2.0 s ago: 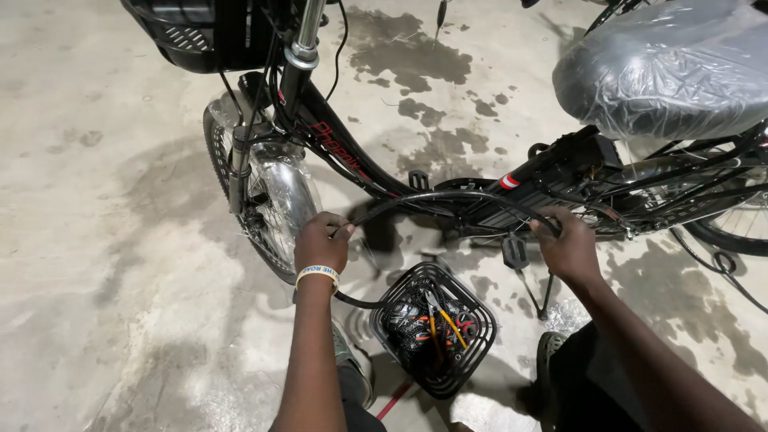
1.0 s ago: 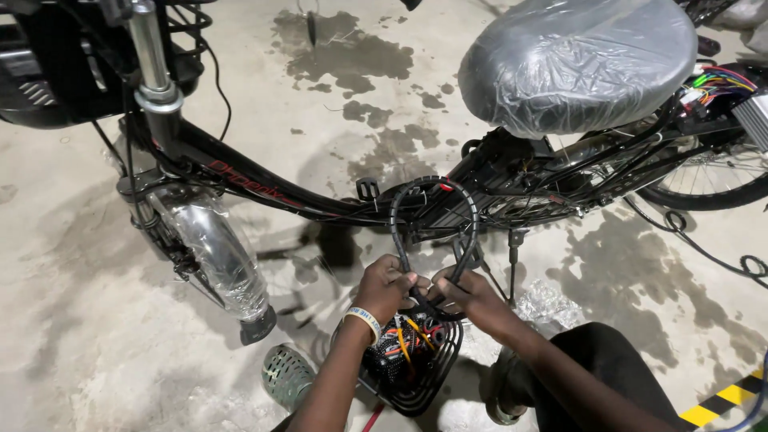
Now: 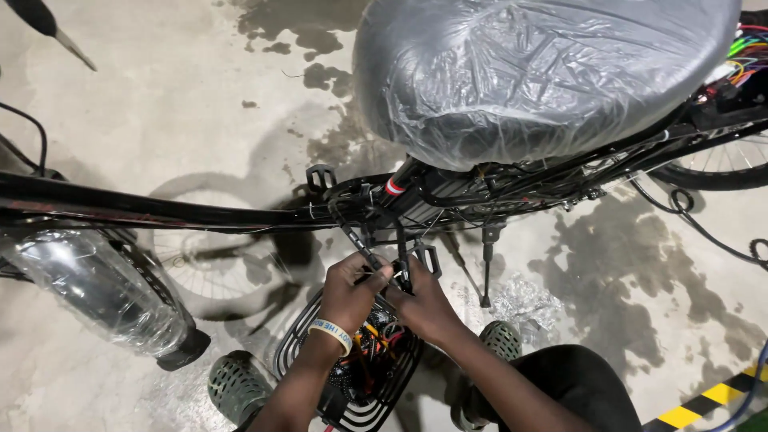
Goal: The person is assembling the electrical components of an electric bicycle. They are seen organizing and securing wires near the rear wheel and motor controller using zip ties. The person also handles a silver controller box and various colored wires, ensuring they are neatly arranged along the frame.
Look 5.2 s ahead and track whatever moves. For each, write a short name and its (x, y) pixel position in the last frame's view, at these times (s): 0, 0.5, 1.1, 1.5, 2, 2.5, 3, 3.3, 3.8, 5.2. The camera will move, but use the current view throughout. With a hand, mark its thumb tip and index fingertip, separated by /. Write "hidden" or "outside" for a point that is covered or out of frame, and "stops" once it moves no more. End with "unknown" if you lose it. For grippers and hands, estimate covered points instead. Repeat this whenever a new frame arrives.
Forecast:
black spiral cable wrap: (350, 204) (371, 257) (371, 265) (290, 279) (275, 303) (336, 276) (375, 266) (375, 258) (374, 276) (374, 276)
black wire basket of tools: (358, 362) (358, 362) (358, 362) (358, 362) (353, 357) (373, 347) (473, 341) (471, 343) (472, 340) (577, 329)
left hand: (387, 265)/(389, 262) (348, 250)/(354, 251) (375, 266)/(377, 264) (309, 285)/(306, 283) (303, 349)/(289, 354) (328, 347)/(312, 347) (401, 295)/(394, 297) (410, 291)/(395, 289) (414, 327)/(405, 296) (518, 262)/(528, 259)
right hand: (390, 295)/(388, 277) (385, 273)/(391, 296) (382, 302)/(375, 282) (391, 327)/(398, 325) (415, 351)/(434, 339) (428, 364)/(438, 359) (497, 342)/(505, 335) (446, 325)/(444, 316) (443, 317)/(437, 315) (534, 244)/(531, 246)

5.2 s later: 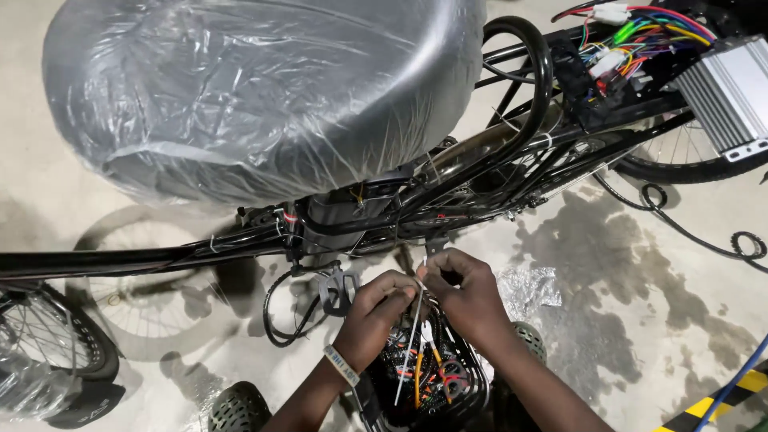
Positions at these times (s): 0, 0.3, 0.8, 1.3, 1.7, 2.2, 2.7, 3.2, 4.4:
white zip tie: (414, 326) (428, 343) (430, 282) (446, 290) (467, 251) (523, 239) (543, 244) (513, 212) (526, 196)
left hand: (406, 292)/(421, 288) (420, 312)/(417, 297) (435, 288)/(448, 296) (449, 281)/(456, 274) (454, 267)/(460, 260) (465, 275)/(469, 272) (428, 239)/(432, 228) (416, 232)/(417, 222) (422, 160)/(407, 157)
right hand: (420, 271)/(419, 273) (432, 296)/(427, 295) (434, 291)/(434, 285) (445, 260)/(447, 253) (478, 228)/(487, 236) (561, 207)/(552, 217) (532, 197)/(529, 190) (487, 197)/(497, 201) (510, 177)/(496, 179)

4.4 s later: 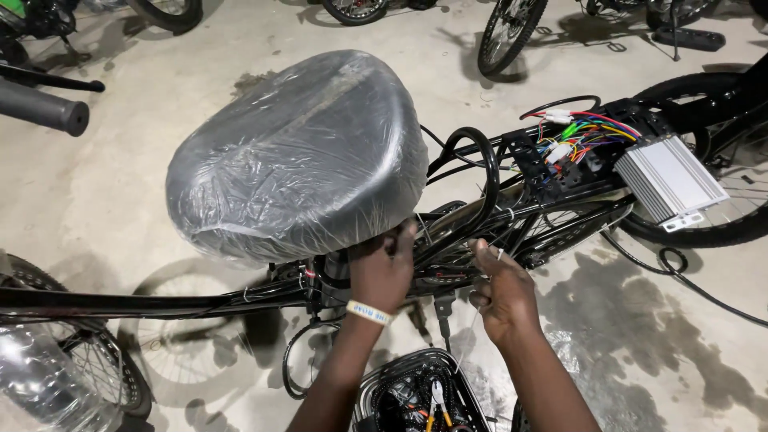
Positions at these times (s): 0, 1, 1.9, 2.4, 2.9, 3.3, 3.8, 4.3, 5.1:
white zip tie: (498, 259) (488, 264) (501, 295) (502, 296) (439, 414) hidden hidden hidden hidden
short black plastic strip: hidden hidden hidden hidden hidden (472, 279) (473, 251) (442, 262) (462, 257)
black electrical cable: (442, 144) (427, 132) (445, 156) (439, 148) (438, 146) (435, 151) (436, 150) (429, 142) (433, 147)
left hand: (409, 230)/(401, 227) (420, 212)/(430, 204) (443, 258)/(437, 234) (414, 222)/(419, 216) (388, 224)/(403, 252) (387, 229)/(404, 238) (398, 228)/(395, 234) (391, 265)/(387, 262) (388, 261)/(395, 254)
right hand: (483, 244)/(475, 245) (472, 246)/(465, 240) (506, 243)/(484, 252) (491, 248)/(497, 250) (426, 351)/(420, 360) (448, 272)/(470, 272) (459, 249)/(460, 234) (422, 262)/(432, 231) (446, 254)/(447, 241)

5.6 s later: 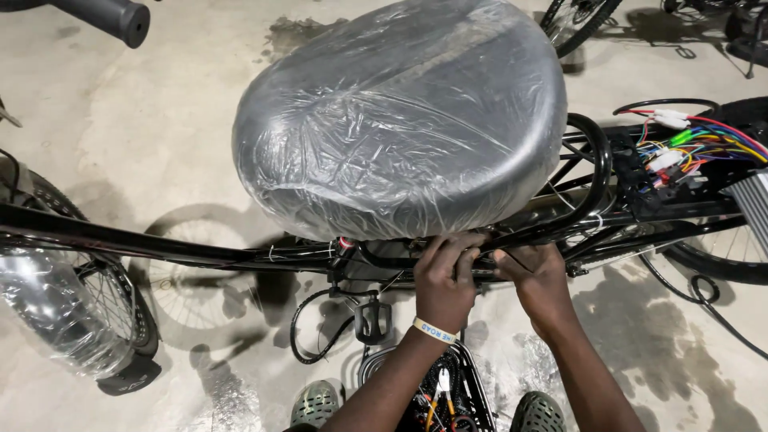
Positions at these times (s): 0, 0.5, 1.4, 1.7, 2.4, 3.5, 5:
short black plastic strip: (516, 259) (512, 259) (513, 260) (555, 260) (589, 267) (558, 261) (553, 257)
left hand: (475, 244)/(483, 239) (459, 254)/(467, 239) (473, 255)/(483, 228) (474, 253)/(485, 232) (489, 247)/(496, 230) (493, 249)/(495, 236) (447, 250)/(464, 238)
right hand: (497, 254)/(515, 223) (500, 259)/(519, 229) (499, 256)/(491, 251) (536, 252)/(534, 249) (574, 249)/(591, 246) (547, 248)/(550, 246) (535, 249)/(544, 253)

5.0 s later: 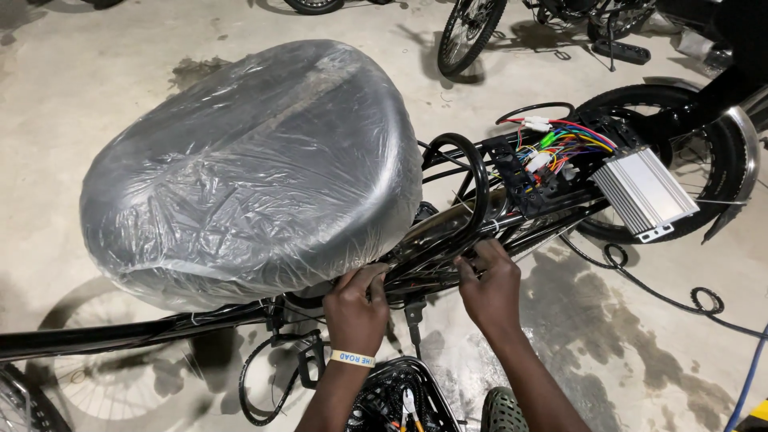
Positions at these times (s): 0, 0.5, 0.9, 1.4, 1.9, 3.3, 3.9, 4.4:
short black plastic strip: (473, 264) (444, 272) (449, 273) (458, 272) (482, 268) (479, 269) (479, 270) (457, 282)
left hand: (373, 279)/(387, 264) (377, 278)/(394, 263) (384, 274)/(399, 258) (390, 269)/(410, 251) (390, 272)/(410, 259) (391, 274)/(411, 258) (387, 296)/(395, 268) (376, 304)/(390, 267)
right hand: (457, 259)/(465, 262) (426, 269)/(434, 255) (429, 269)/(428, 263) (431, 267)/(444, 258) (462, 250)/(459, 267) (458, 254)/(459, 259) (454, 258)/(457, 255) (435, 277)/(444, 267)

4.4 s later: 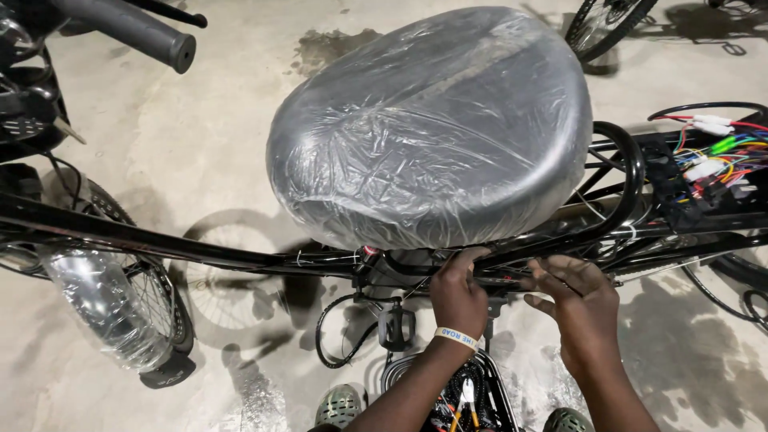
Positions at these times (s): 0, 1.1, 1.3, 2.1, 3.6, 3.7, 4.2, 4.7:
short black plastic strip: (562, 281) (542, 293) (546, 290) (546, 289) (569, 287) (566, 287) (565, 287) (582, 286)
left hand: (466, 283)/(488, 251) (465, 293)/(477, 282) (462, 282)/(475, 269) (492, 284)/(496, 247) (476, 295)/(478, 290) (478, 295)/(481, 291) (471, 273)/(472, 266) (470, 280)/(472, 259)
right hand: (537, 270)/(549, 262) (518, 286)/(523, 270) (522, 280)/(528, 267) (522, 282)/(528, 268) (545, 275)/(545, 264) (544, 275)/(544, 263) (541, 273)/(543, 264) (558, 270)/(562, 263)

